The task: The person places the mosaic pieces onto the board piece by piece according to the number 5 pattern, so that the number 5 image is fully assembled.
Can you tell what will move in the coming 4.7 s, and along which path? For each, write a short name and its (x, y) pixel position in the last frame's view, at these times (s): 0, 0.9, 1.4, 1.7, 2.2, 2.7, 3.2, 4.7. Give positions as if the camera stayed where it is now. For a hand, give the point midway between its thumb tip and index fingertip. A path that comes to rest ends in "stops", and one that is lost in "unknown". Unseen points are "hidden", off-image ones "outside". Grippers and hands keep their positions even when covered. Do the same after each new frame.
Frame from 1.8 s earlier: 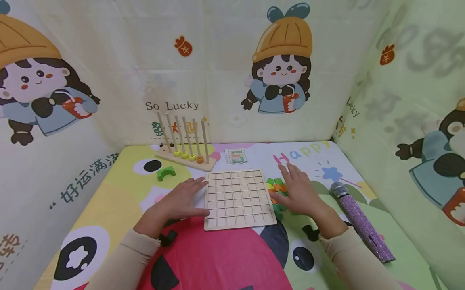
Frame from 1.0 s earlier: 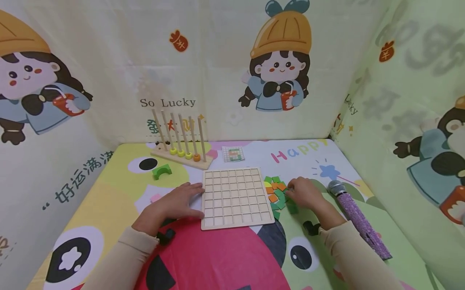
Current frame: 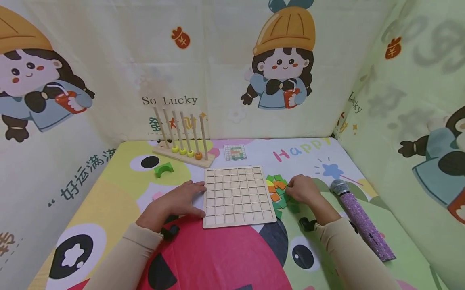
dark green quarter-circle tile: hidden (276, 181) (246, 178) (233, 176) (226, 179) stops
right hand: (290, 191) (278, 182) (246, 177) (234, 175) (225, 178) (225, 177) (234, 179) (279, 186)

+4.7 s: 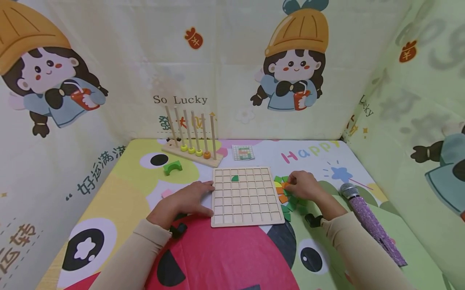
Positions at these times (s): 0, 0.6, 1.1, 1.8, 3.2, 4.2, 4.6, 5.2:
orange square tile: (286, 185) (272, 182) (248, 183) (235, 184) stops
right hand: (288, 188) (273, 181) (249, 183) (235, 184) (245, 184) (280, 188) (285, 188) (285, 188)

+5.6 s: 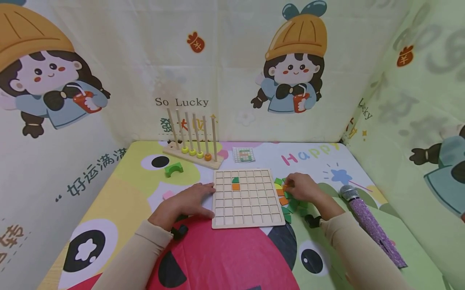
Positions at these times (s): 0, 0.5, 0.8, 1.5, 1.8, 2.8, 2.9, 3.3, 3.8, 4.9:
orange square tile: (284, 187) (282, 187) (269, 185) (239, 191) (237, 193) stops
right hand: (286, 190) (284, 185) (271, 186) (241, 191) (237, 193) (237, 194) (237, 194) (248, 193) (271, 193) (281, 195)

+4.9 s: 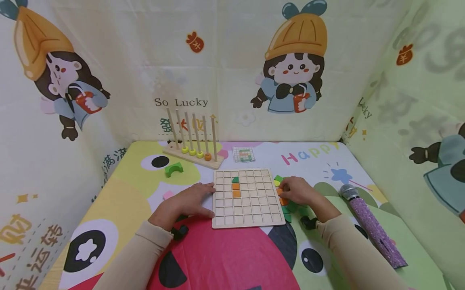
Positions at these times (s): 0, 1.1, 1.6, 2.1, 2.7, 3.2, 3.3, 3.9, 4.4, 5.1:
orange square tile: (280, 191) (277, 185) (259, 187) (245, 192) stops
right hand: (281, 195) (278, 186) (260, 188) (246, 192) (244, 193) (244, 193) (246, 192) (276, 194) (284, 205) (285, 204)

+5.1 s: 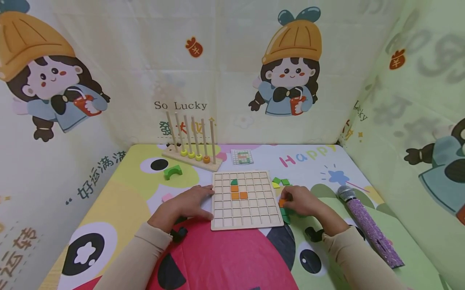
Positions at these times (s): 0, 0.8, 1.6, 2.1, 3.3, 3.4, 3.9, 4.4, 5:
orange square tile: (283, 202) (268, 193) (252, 193) stops
right hand: (283, 205) (269, 193) (253, 193) (252, 195) (269, 184) (275, 183) (285, 182) stops

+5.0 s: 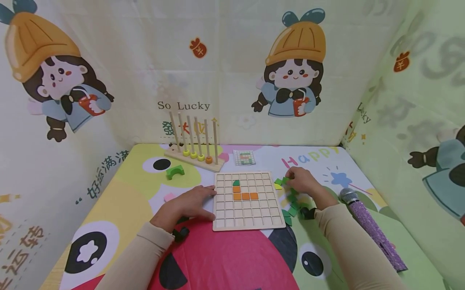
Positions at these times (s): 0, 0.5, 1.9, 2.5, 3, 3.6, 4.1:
light green square tile: (286, 180) (268, 181) (243, 182) stops
right hand: (288, 182) (269, 181) (245, 181) (264, 179) (279, 181) stops

